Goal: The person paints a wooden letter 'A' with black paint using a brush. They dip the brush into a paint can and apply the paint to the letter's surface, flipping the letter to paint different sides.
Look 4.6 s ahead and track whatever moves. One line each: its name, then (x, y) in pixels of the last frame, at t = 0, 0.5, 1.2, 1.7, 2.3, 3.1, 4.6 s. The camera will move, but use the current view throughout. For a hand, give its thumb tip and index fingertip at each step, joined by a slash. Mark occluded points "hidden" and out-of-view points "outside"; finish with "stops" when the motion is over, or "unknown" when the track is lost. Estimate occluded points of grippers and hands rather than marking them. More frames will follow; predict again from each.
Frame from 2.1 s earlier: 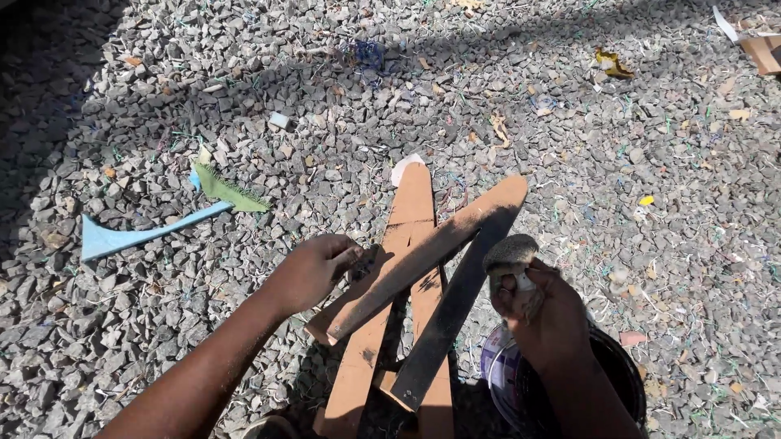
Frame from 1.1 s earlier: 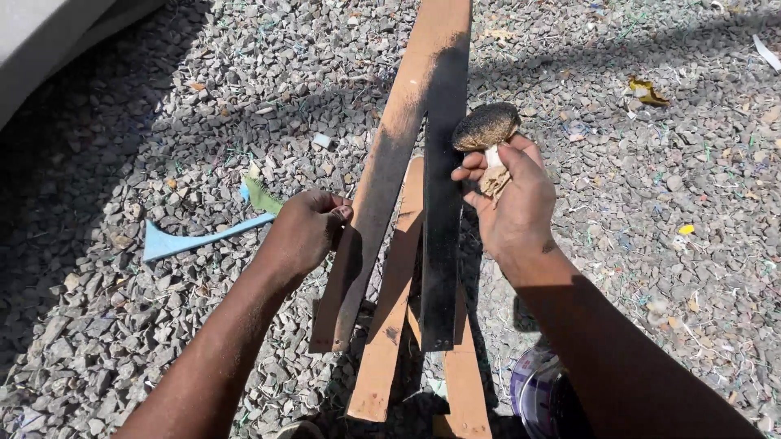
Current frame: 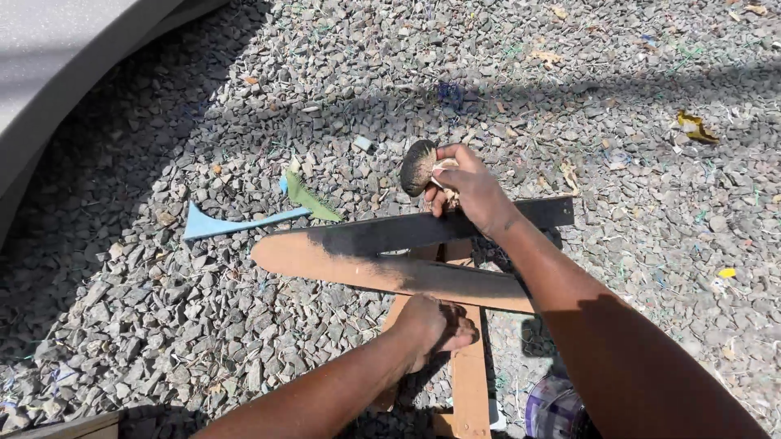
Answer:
wooden letter A partly painted black: (415, 254) (431, 261) (454, 291) (448, 290) (454, 290) (475, 297) (482, 345)
round paint brush with white handle: (427, 171) (433, 231) (420, 322) (430, 319) (463, 312) (434, 324) (447, 301)
left hand: (440, 305)/(462, 315) (320, 316)/(311, 298) (336, 353)/(322, 312) (354, 356)/(335, 317) (355, 360)/(335, 318) (354, 352)/(342, 313) (354, 309)/(355, 311)
right hand: (435, 169)/(432, 161) (445, 231)/(434, 213) (414, 315)/(433, 304) (438, 322)/(436, 308) (477, 351)/(470, 323) (425, 344)/(429, 321) (467, 325)/(464, 315)

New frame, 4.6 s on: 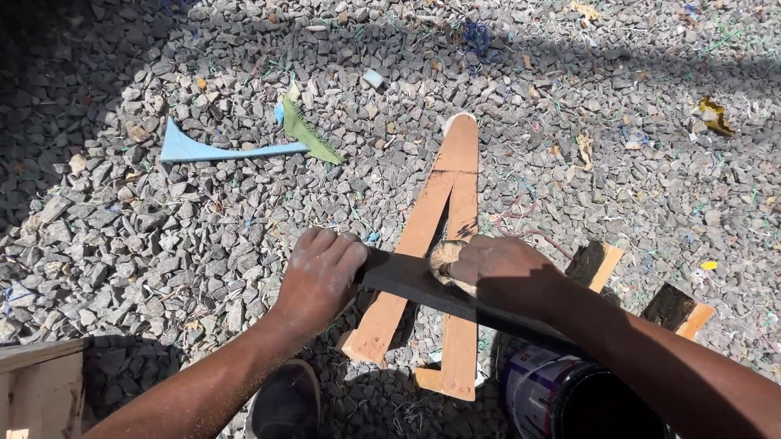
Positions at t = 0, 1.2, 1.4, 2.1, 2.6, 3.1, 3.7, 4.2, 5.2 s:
wooden letter A partly painted black: (488, 311) (462, 207) (464, 210) (468, 215) (462, 216) (463, 220) (445, 227) (452, 226) (468, 221)
round paint brush with white handle: (449, 262) (501, 244) (483, 235) (433, 239) (505, 222) (454, 243) (578, 204) (504, 219) (469, 263)
left hand: (356, 260)/(358, 262) (362, 235)/(355, 221) (363, 242)/(355, 227) (346, 247)/(346, 229) (353, 263)/(346, 243) (353, 273)/(347, 254) (369, 284)/(351, 266) (364, 265)/(337, 287) (373, 265)/(344, 262)
right hand: (467, 288)/(465, 278) (504, 256)/(509, 233) (487, 235)/(491, 220) (430, 261)/(430, 251) (505, 244)/(508, 236) (439, 261)/(443, 248) (591, 201)/(590, 196) (497, 229)/(505, 216) (471, 254)/(470, 261)

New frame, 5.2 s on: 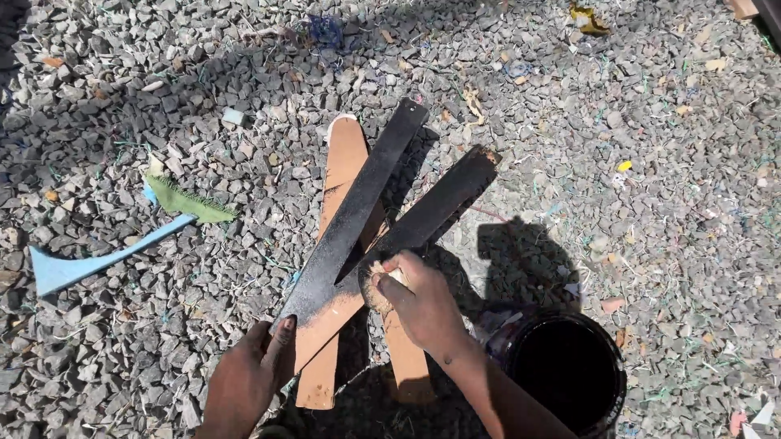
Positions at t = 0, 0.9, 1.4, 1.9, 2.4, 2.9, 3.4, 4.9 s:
round paint brush with white handle: (381, 283) (522, 363) (552, 385) (621, 348) (649, 238) (498, 199) (495, 152) (468, 151)
purple can of black paint: (555, 366) (555, 366) (560, 372) (588, 344) (586, 253) stops
left hand: (287, 323)/(268, 324) (491, 362)/(481, 350) (473, 365)/(488, 381) (535, 331)/(519, 344) (547, 279)/(532, 277) (419, 246)/(415, 261) (406, 232)/(406, 263) (321, 244)/(325, 264)
right hand: (377, 275)/(384, 278) (519, 362)/(528, 374) (561, 363)/(575, 383) (642, 344)/(620, 348) (673, 235)/(650, 245) (485, 186)/(494, 197) (500, 146)/(501, 153) (460, 157)/(461, 159)

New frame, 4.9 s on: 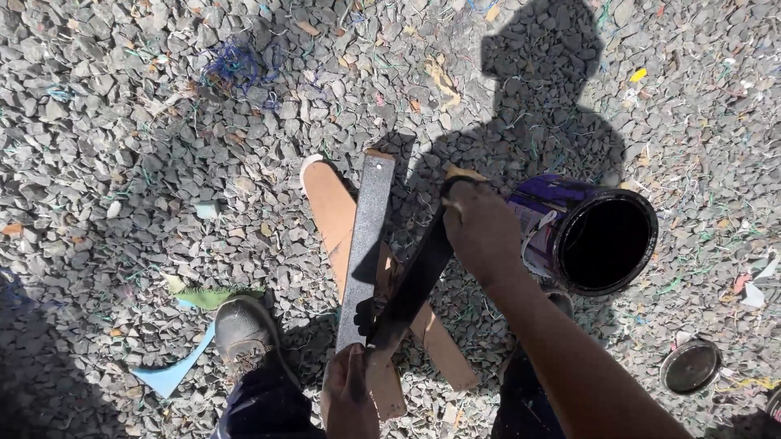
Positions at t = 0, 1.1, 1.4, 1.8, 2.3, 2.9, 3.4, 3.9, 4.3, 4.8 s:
round paint brush with white handle: (456, 193) (444, 246) (467, 189) (480, 186) (480, 191) (480, 251) (593, 256) (573, 234) (576, 236) (574, 267)
left hand: (356, 347)/(365, 350) (377, 345)/(382, 349) (397, 333)/(399, 331) (409, 320)/(409, 319) (411, 322)/(412, 323) (425, 318)/(423, 317) (472, 340)/(474, 329) (490, 347)/(477, 324) (492, 348)/(489, 324) (522, 263)/(520, 256)
right hand: (450, 207)/(451, 201) (451, 268)/(440, 250) (477, 192)/(468, 182) (499, 200)/(480, 198) (499, 205)/(476, 195) (488, 243)/(489, 251) (592, 257)/(589, 260) (576, 218)/(567, 234) (595, 228)/(580, 233) (584, 257)/(585, 269)

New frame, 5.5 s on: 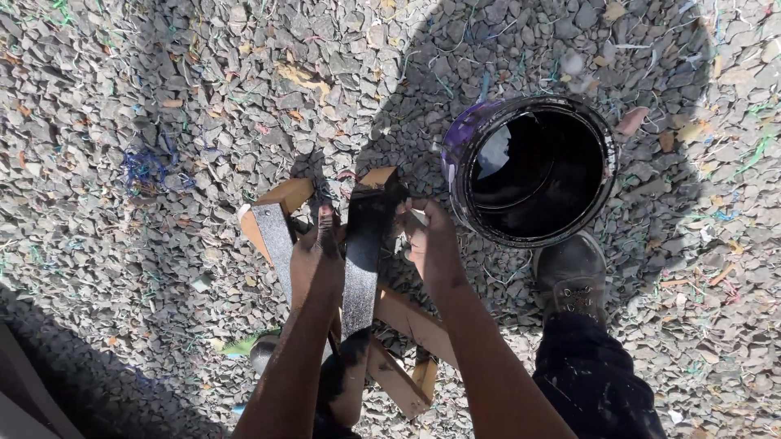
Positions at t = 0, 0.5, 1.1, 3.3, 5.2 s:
round paint brush with white handle: (400, 216) (392, 257) (399, 180) (350, 333) (321, 407)
left hand: (328, 229)/(333, 229) (343, 217)/(350, 219) (364, 218)/(339, 216) (314, 381)/(323, 359) unknown
right hand: (402, 211)/(401, 210) (391, 249)/(390, 251) (398, 173)/(394, 171) (351, 379)/(358, 370) (335, 428)/(318, 387)

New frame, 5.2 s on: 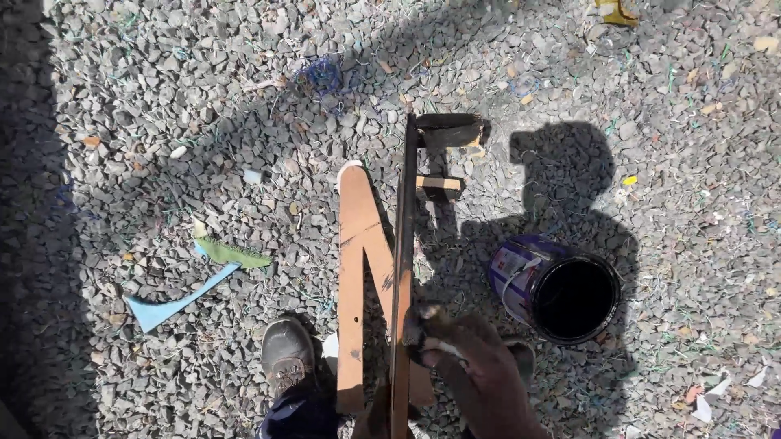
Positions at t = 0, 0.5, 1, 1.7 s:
round paint brush with white handle: (425, 337) (413, 230) (409, 227) (426, 345)
right hand: (433, 356)/(429, 322) (410, 233)/(403, 223) (402, 237)/(396, 229) (433, 336)/(430, 347)

